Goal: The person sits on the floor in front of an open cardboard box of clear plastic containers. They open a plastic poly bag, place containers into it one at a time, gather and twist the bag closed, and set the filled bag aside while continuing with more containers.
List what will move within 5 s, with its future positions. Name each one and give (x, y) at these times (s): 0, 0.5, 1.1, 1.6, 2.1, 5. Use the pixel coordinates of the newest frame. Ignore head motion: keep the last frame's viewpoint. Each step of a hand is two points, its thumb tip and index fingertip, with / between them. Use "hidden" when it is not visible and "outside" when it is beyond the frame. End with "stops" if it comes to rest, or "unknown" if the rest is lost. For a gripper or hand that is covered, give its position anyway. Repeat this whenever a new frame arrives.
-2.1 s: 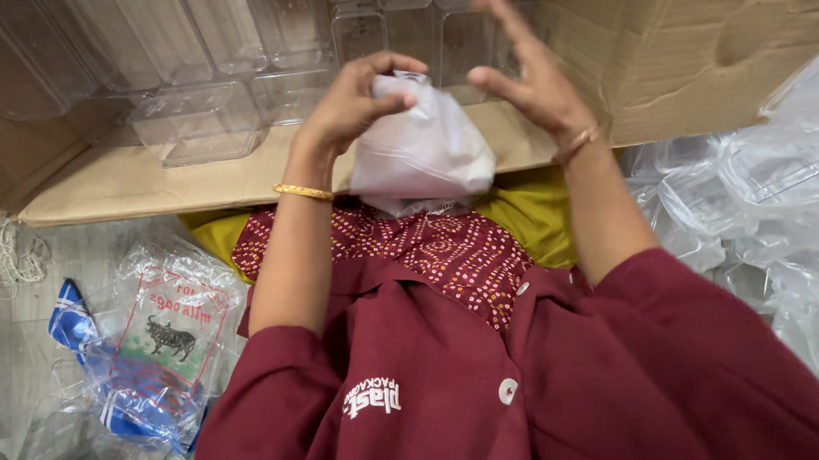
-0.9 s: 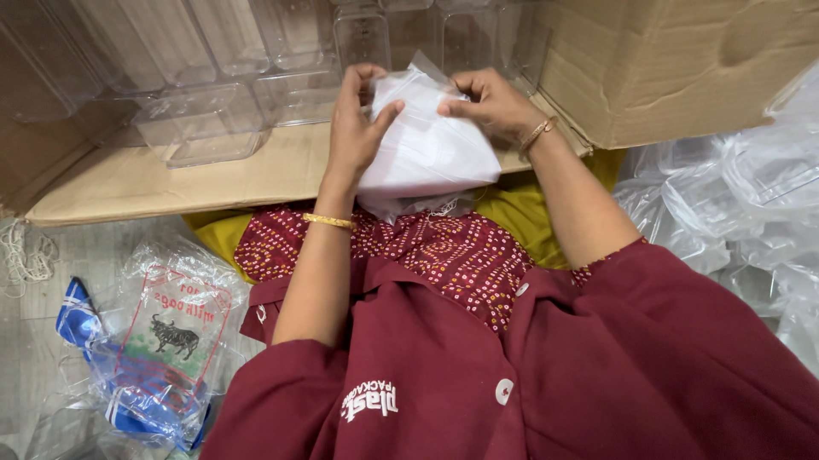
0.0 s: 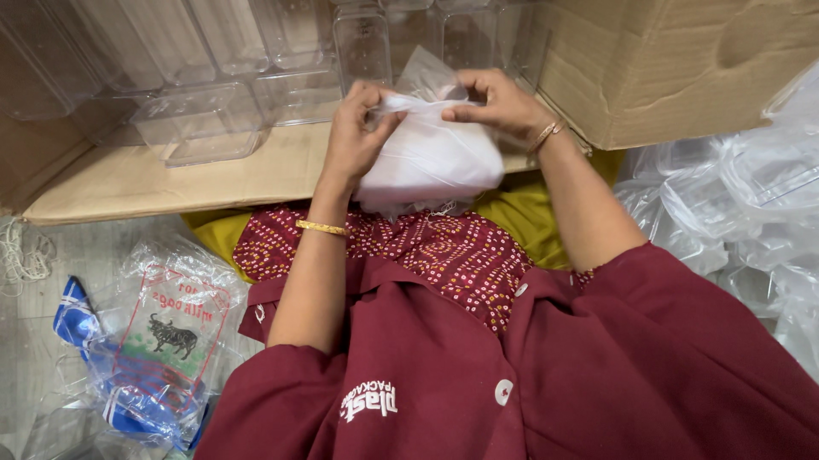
stack of white poly bags: (429, 153) (429, 140) (436, 150) (435, 155) (435, 158) (431, 193)
thin clear poly bag: hidden hidden hidden (434, 117) (444, 111) outside
left hand: (402, 116)/(396, 104) (410, 92)/(398, 73) (419, 90)/(419, 88) (407, 90)/(402, 79) (409, 68)/(411, 86) (419, 110)/(429, 114)
right hand: (445, 118)/(442, 106) (437, 108)/(433, 101) (439, 107)/(437, 101) (447, 94)/(443, 92) (496, 63)/(486, 74) (811, 58)/outside

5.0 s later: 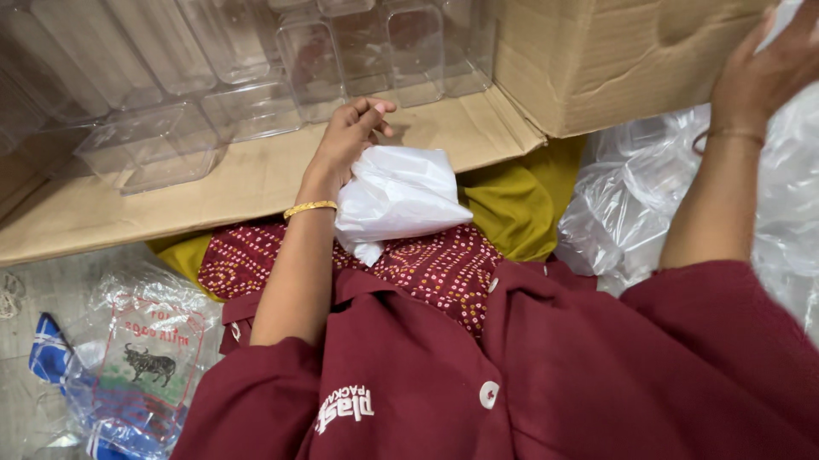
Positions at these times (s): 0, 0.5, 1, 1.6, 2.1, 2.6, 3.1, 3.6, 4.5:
stack of white poly bags: (401, 194) (401, 194) (401, 194) (399, 149) (411, 154) (417, 149) (391, 130) (395, 127) (400, 132)
thin clear poly bag: hidden hidden hidden (396, 57) (403, 80) (437, 39) (406, 99) (394, 138) (400, 136)
left hand: (381, 106)/(392, 109) (375, 103)/(386, 107) (378, 77)/(385, 67) (376, 109)/(362, 80) (385, 108)/(371, 66) (379, 103)/(377, 80) (342, 72)/(343, 61) (347, 62)/(351, 43) (354, 70)/(351, 52)

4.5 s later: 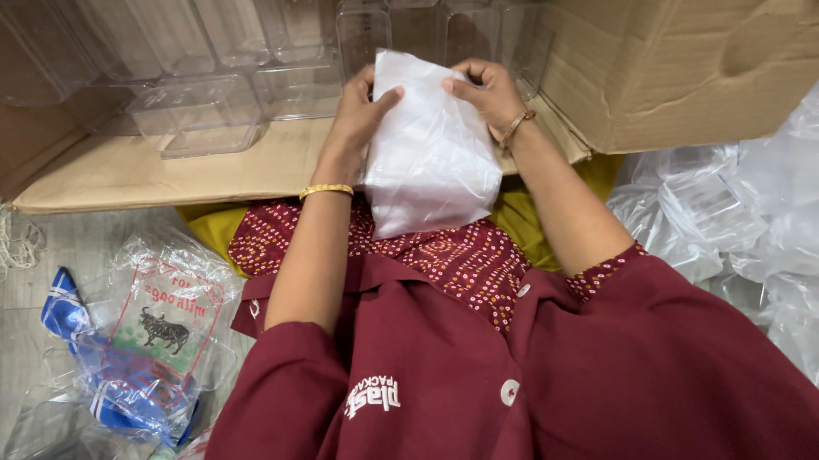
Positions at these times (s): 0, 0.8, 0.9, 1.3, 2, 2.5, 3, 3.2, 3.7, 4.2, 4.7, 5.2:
stack of white poly bags: (431, 143) (437, 153) (438, 155) (439, 155) (437, 153) (438, 153) (439, 159) (439, 162) (442, 160) (430, 153) (451, 156) (457, 198)
thin clear poly bag: (431, 147) (437, 153) (438, 152) (440, 147) (439, 144) (440, 144) (439, 155) (439, 157) (443, 148) (468, 113) (463, 96) (523, 161)
clear plastic container: (471, 38) (471, 38) (471, 38) (471, 38) (471, 38) (471, 38) (471, 38) (471, 38) (471, 38) (471, 38) (472, 52) (508, 143)
left hand: (398, 81)/(397, 64) (419, 85)/(421, 77) (415, 90)/(420, 75) (403, 96)/(408, 82) (405, 93)/(408, 82) (406, 95)/(411, 82) (423, 100)/(428, 84) (423, 106)/(431, 86) (431, 93)/(428, 82) (437, 50)/(424, 53) (440, 23)/(432, 16) (446, 113)/(455, 104)
right hand: (445, 86)/(447, 79) (451, 84)/(451, 73) (460, 74)/(460, 66) (511, 40)/(507, 38) (558, 25)/(552, 16) (484, 65)/(482, 43) (455, 103)/(455, 95) (457, 97)/(459, 93) (467, 81)/(465, 79) (524, 19)/(517, 18) (515, 55)/(505, 29) (538, 120)/(529, 108)

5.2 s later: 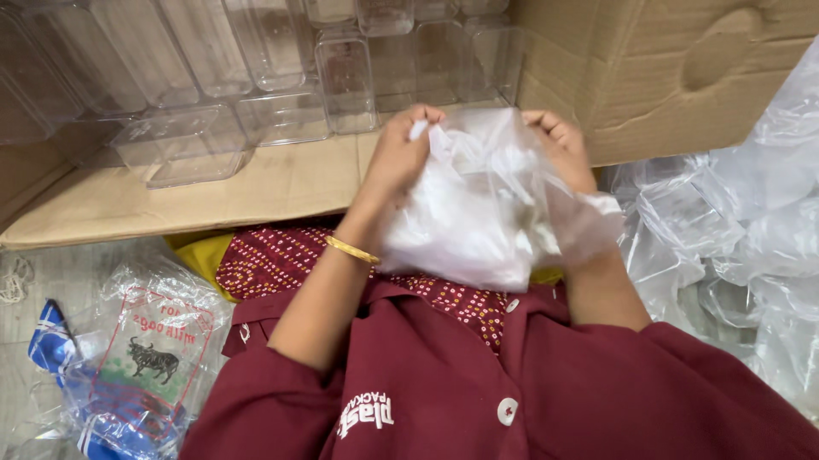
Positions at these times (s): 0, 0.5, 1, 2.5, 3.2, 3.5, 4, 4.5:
stack of white poly bags: (448, 217) (447, 256) (446, 235) (441, 213) (445, 207) (435, 208) (455, 187) (397, 194)
thin clear poly bag: (512, 179) (418, 156) (694, 125) hidden hidden hidden hidden hidden
thin clear poly bag: hidden hidden hidden (456, 174) (454, 190) (479, 166) (441, 82) (384, 103)
clear plastic container: (493, 166) (428, 162) (701, 125) hidden hidden hidden hidden hidden
clear plastic container: (493, 66) (493, 66) (493, 66) (493, 66) (493, 66) (493, 66) (483, 59) (410, 96)
left hand: (433, 135)/(441, 125) (456, 161)/(464, 154) (466, 133)/(467, 145) (450, 115)/(452, 128) (422, 109)/(429, 117) (448, 112)/(435, 119) (454, 70)/(449, 37) (378, 73)/(385, 68)
right hand: (524, 138)/(515, 127) (509, 194)/(493, 123) (698, 179)/(686, 146) (479, 126)/(476, 124) (494, 112)/(487, 129) (539, 74)/(526, 83) (516, 60)/(496, 32) (457, 81)/(441, 61)

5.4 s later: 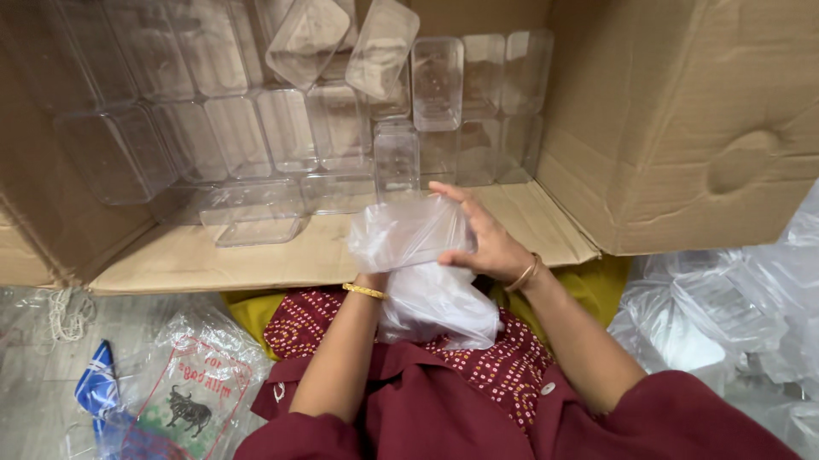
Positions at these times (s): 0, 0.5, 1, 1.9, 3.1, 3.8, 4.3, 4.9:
stack of white poly bags: (435, 304) (436, 294) (410, 263) (429, 270) (331, 288) (331, 278) (372, 256) (405, 258)
thin clear poly bag: (409, 233) (676, 189) hidden hidden hidden hidden hidden hidden
thin clear poly bag: hidden hidden hidden (424, 245) (291, 233) (299, 225) (359, 194) (400, 170)
clear plastic container: (416, 230) (681, 189) hidden hidden hidden hidden hidden hidden
clear plastic container: (253, 211) (253, 211) (253, 211) (253, 211) (254, 202) (268, 183) (343, 159) (393, 180)
left hand: (420, 226)/(425, 213) (436, 218)/(444, 222) (363, 176)/(388, 182) (408, 206)/(399, 206) (253, 210)/(247, 209) (252, 189)/(240, 172) (311, 162)/(315, 149) (353, 171)/(360, 183)
right hand: (451, 255)/(443, 189) (712, 250)/(702, 204) (735, 196)/(693, 173) (429, 208)/(426, 207) (284, 214)/(278, 208) (294, 204)/(293, 177) (378, 152)/(364, 115) (396, 157)/(392, 163)

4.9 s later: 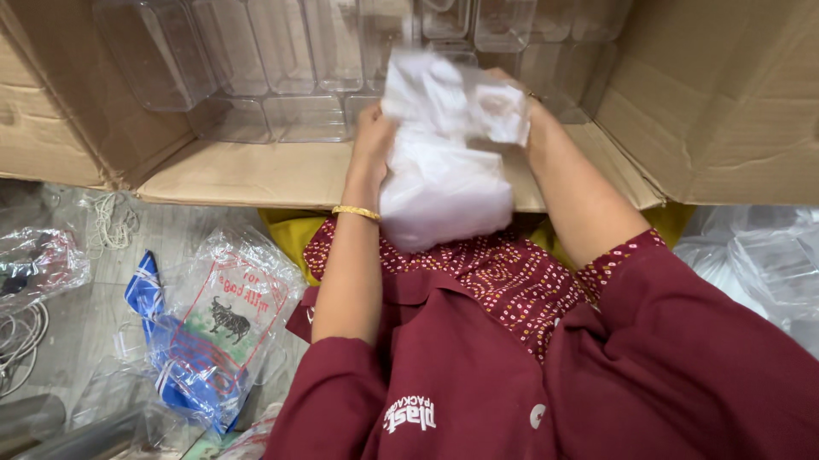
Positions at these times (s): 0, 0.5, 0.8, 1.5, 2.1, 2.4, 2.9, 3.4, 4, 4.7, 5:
stack of white poly bags: (443, 194) (439, 216) (439, 228) (422, 220) (374, 180) (351, 150) (409, 187) (448, 198) (475, 201) (371, 178) (378, 180)
thin clear poly bag: (448, 100) (425, 99) (379, 139) (647, 91) hidden hidden hidden hidden hidden hidden hidden
clear plastic container: (442, 109) (429, 118) (386, 139) (660, 91) hidden hidden hidden hidden hidden hidden hidden
clear plastic container: (451, 89) (451, 89) (451, 89) (451, 89) (451, 89) (451, 89) (453, 102) (502, 122) (509, 113) (503, 109) (503, 109)
clear plastic container: (381, 117) (381, 117) (381, 117) (381, 117) (381, 117) (381, 117) (389, 116) (432, 115) (443, 95) stops
left hand: (399, 97)/(405, 111) (410, 137)/(411, 131) (419, 142)/(417, 122) (408, 138)/(405, 131) (306, 118)/(270, 91) (276, 119)/(243, 113) (355, 117)/(351, 84) (412, 138)/(400, 95) (434, 128)/(416, 97) (301, 124)/(266, 100) (315, 121)/(293, 108)
right hand: (445, 85)/(440, 92) (452, 105)/(438, 98) (432, 132)/(420, 76) (643, 144)/(706, 110) outside (637, 95)/(623, 80) (440, 119)/(470, 73) (491, 133)/(516, 81) (493, 122)/(506, 96) (500, 107)/(512, 85) (500, 107)/(514, 84)

